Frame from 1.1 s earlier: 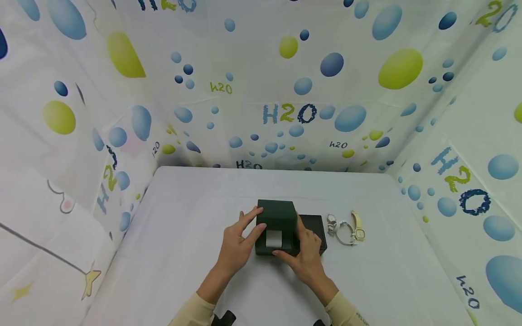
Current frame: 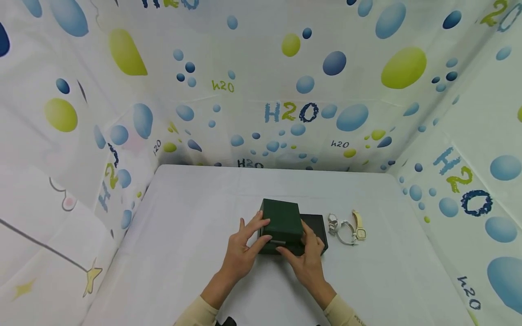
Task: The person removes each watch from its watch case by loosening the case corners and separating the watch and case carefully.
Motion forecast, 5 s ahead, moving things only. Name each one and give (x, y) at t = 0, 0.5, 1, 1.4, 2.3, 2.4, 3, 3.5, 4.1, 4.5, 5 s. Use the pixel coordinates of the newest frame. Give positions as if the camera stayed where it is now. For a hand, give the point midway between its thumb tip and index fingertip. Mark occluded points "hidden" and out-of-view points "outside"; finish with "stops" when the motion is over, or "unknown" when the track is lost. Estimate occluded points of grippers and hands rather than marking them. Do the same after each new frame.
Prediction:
dark green watch box: (281, 224) (281, 224) (281, 224) (279, 224) (275, 222) (272, 221) (254, 219) (245, 222) (237, 225) stops
left hand: (262, 229) (262, 231) (261, 231) (260, 231) (257, 232) (254, 232) (236, 231) (227, 233) (219, 238) stops
right hand: (283, 235) (284, 235) (283, 234) (282, 234) (277, 232) (275, 231) (261, 229) (251, 230) (245, 234) stops

